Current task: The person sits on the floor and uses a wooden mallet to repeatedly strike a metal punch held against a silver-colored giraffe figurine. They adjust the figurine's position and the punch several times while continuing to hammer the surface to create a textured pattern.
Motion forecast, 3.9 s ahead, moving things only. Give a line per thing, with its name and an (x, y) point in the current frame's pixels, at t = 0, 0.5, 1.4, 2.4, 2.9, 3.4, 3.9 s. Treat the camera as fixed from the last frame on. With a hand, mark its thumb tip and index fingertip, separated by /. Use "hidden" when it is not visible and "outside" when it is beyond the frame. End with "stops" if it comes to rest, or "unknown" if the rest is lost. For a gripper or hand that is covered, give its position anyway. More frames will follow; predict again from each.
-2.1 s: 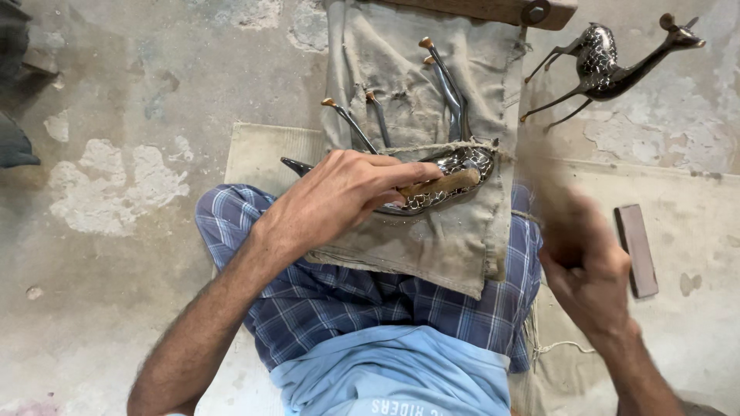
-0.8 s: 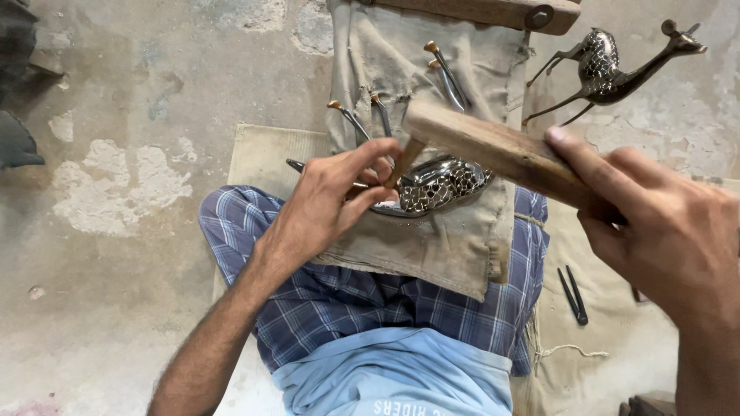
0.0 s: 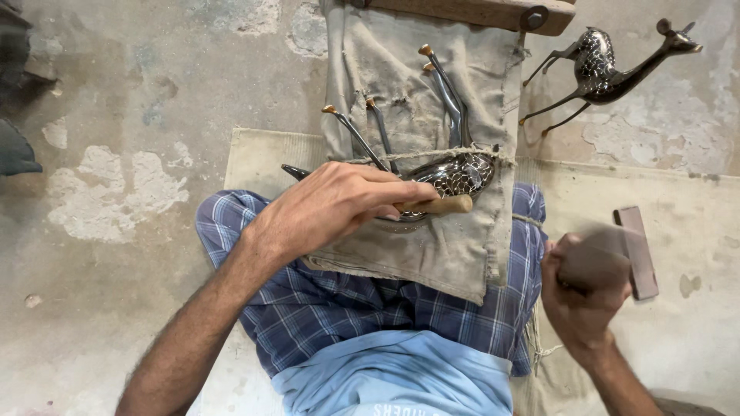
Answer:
wooden mallet stick: (592, 261) (517, 226) (547, 205) (580, 125) (539, 165) (613, 225) (534, 214)
brass-colored metal punch: (437, 206) (436, 182) (419, 172) (390, 159) (400, 163) (426, 188) (428, 176)
left hand: (381, 210)/(430, 192) (395, 207)/(432, 175) (385, 202)/(414, 165) (383, 193)/(385, 144) (382, 193)/(398, 146) (389, 210)/(423, 176) (392, 201)/(424, 167)
right hand: (548, 247)/(568, 231) (523, 273)/(542, 221) (536, 238)/(572, 191) (572, 179)/(615, 103) (571, 207)/(557, 141) (552, 237)/(578, 211) (541, 249)/(566, 200)

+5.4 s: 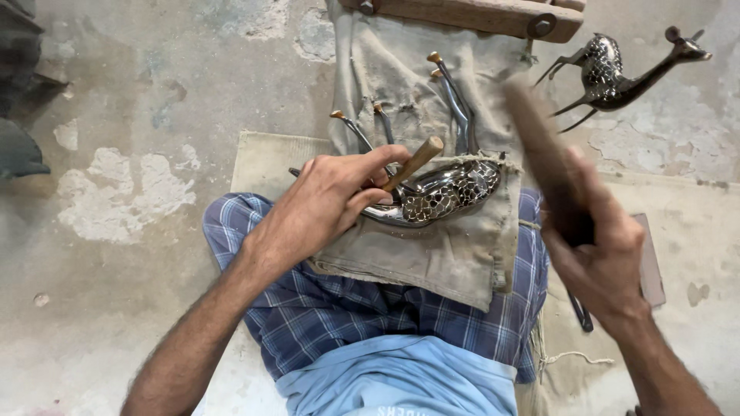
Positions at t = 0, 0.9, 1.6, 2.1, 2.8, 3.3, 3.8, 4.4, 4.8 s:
wooden mallet stick: (555, 173) (531, 185) (530, 217) (566, 217) (555, 212) (570, 163) (541, 182) (596, 264) (532, 225)
brass-colored metal punch: (412, 165) (404, 168) (421, 178) (435, 193) (429, 186) (406, 166) (408, 172) (424, 210) (424, 187)
left hand: (386, 202)/(407, 154) (382, 203)/(397, 155) (388, 211)/(416, 170) (384, 208)/(430, 186) (377, 206)/(423, 178) (380, 200)/(401, 154) (378, 204)/(403, 158) (379, 214)/(415, 198) (379, 207)/(417, 180)
right hand: (548, 212)/(580, 155) (571, 232)/(556, 166) (550, 256)/(562, 203) (546, 256)/(591, 208) (542, 242)/(577, 195) (562, 217)/(597, 150) (571, 221)/(574, 155) (548, 247)/(561, 231) (538, 255)/(569, 213)

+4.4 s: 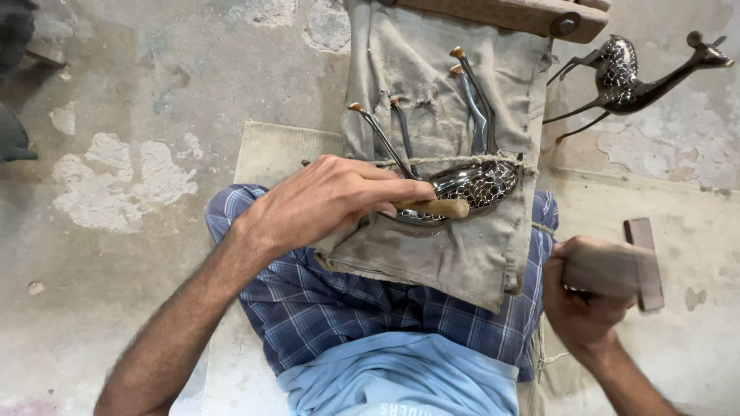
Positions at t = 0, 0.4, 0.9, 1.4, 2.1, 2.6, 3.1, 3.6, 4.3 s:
wooden mallet stick: (604, 269) (539, 226) (568, 247) (590, 191) (547, 200) (516, 235) (601, 303) (523, 259) (605, 217)
brass-colored metal punch: (434, 208) (435, 184) (436, 201) (421, 175) (417, 176) (456, 206) (460, 235) (449, 218) (352, 126)
left hand: (387, 210)/(426, 195) (387, 203)/(429, 177) (384, 205)/(425, 188) (386, 200)/(418, 162) (389, 197)/(414, 160) (417, 219)/(464, 196) (408, 212)/(462, 214) (395, 208)/(440, 205) (370, 165)/(351, 115)
right hand: (554, 249)/(570, 234) (543, 257)/(578, 217) (539, 252)/(595, 228) (541, 234)/(579, 198) (553, 244)/(582, 189) (532, 285)/(541, 235) (553, 281)/(583, 264) (534, 283)/(557, 250) (573, 266)/(618, 216)

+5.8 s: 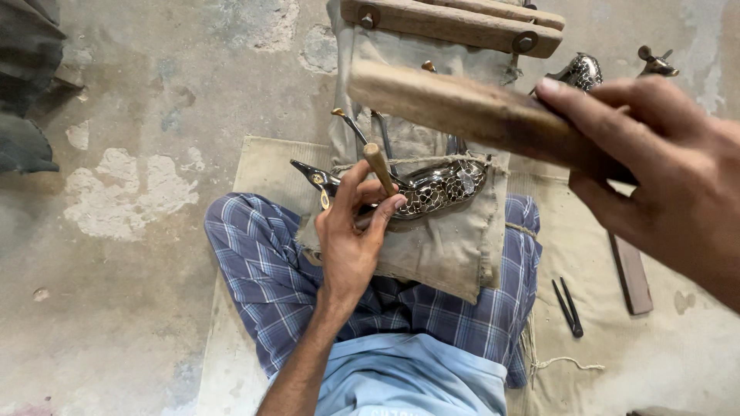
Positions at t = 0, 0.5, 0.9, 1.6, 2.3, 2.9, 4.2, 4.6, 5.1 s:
wooden mallet stick: (520, 125) (479, 102) (497, 124) (458, 120) (523, 111) (580, 178) (528, 181) (542, 124) (564, 178)
brass-colored metal punch: (380, 170) (373, 169) (373, 173) (371, 182) (402, 160) (448, 174) (295, 200) (387, 226) (398, 205)
patterned metal giraffe figurine: (436, 188) (436, 188) (436, 188) (436, 188) (436, 188) (436, 188) (459, 204) (494, 164) (501, 140)
left hand: (397, 200)/(373, 158) (395, 198)/(368, 162) (398, 198)/(364, 165) (401, 200)/(365, 172) (415, 198)/(398, 152) (430, 210)/(447, 156) (335, 218)/(331, 215) (404, 237)/(398, 226) (404, 211)/(410, 196)
right hand: (570, 169)/(544, 106) (545, 128)/(483, 74) (548, 129)/(481, 89) (518, 129)/(441, 83) (562, 144)/(525, 78) (598, 214)/(621, 159) (507, 199)/(523, 147) (525, 159)/(540, 105) (548, 217)/(537, 158)

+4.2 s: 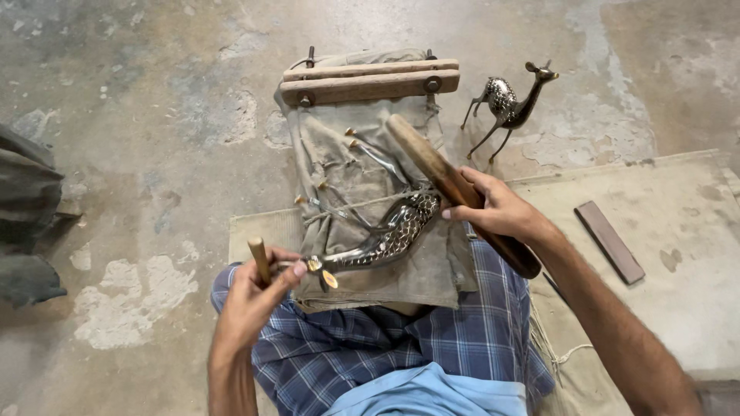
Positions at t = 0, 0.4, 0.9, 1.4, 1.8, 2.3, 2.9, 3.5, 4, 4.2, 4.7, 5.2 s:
wooden mallet stick: (460, 194) (456, 146) (483, 184) (544, 257) (511, 237) (511, 236) (534, 242) (525, 242) (544, 228) (540, 231) (542, 206) (526, 195)
brass-colored metal punch: (261, 262) (345, 265) (345, 242) (380, 197) (411, 207) (426, 222) (434, 232) (435, 234) (434, 231) (431, 228) (416, 214) (409, 212)
patterned metal giraffe figurine: (401, 229) (418, 188) (408, 166) stops
left hand: (300, 269)/(298, 268) (361, 270)/(356, 262) (351, 246)/(356, 232) (394, 231)/(390, 186) (400, 241)/(410, 189) (407, 250)/(433, 207) (407, 257)/(441, 222) (406, 258)/(437, 226) (407, 257)/(437, 220) (407, 256)/(435, 214) (400, 243)/(416, 198) (397, 242)/(406, 193)
right hand: (446, 214)/(449, 168) (450, 177)/(451, 132) (480, 220)/(459, 174) (484, 282)/(496, 268) (504, 282)/(510, 255) (513, 276)/(527, 232) (537, 269)/(551, 223) (533, 271)/(546, 229) (531, 265)/(561, 220) (536, 264)/(555, 219) (540, 247)/(553, 194) (540, 234)/(535, 184)

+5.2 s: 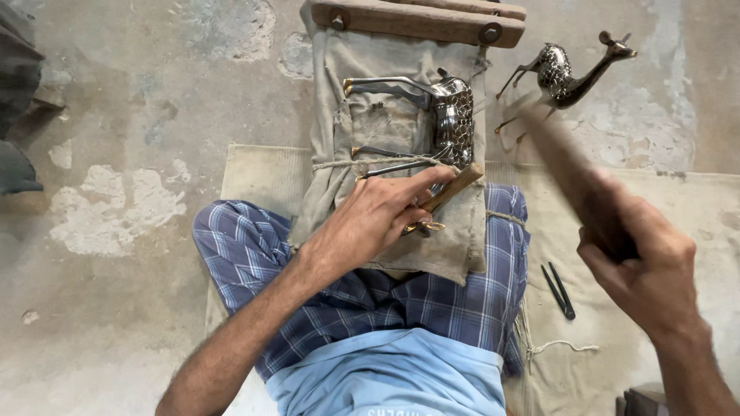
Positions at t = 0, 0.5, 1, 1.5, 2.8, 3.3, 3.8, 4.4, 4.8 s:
wooden mallet stick: (584, 191) (556, 192) (553, 186) (565, 203) (548, 91) (568, 130) (581, 119) (575, 189) (607, 199)
brass-colored metal punch: (450, 190) (437, 189) (429, 191) (415, 186) (417, 162) (432, 166) (439, 167) (455, 180) (467, 196)
left hand: (429, 220)/(451, 167) (419, 219)/(431, 168) (416, 220)/(424, 173) (418, 209)/(413, 164) (428, 204)/(415, 156) (433, 207)/(428, 156) (437, 212)/(435, 159) (438, 216)/(452, 167) (435, 225)/(468, 180)
right hand: (585, 236)/(602, 181) (588, 233)/(583, 174) (596, 227)/(587, 167) (598, 232)/(580, 175) (589, 127)/(552, 65) (610, 159)/(575, 101) (599, 173)/(601, 104) (591, 228)/(586, 167) (601, 239)/(638, 192)

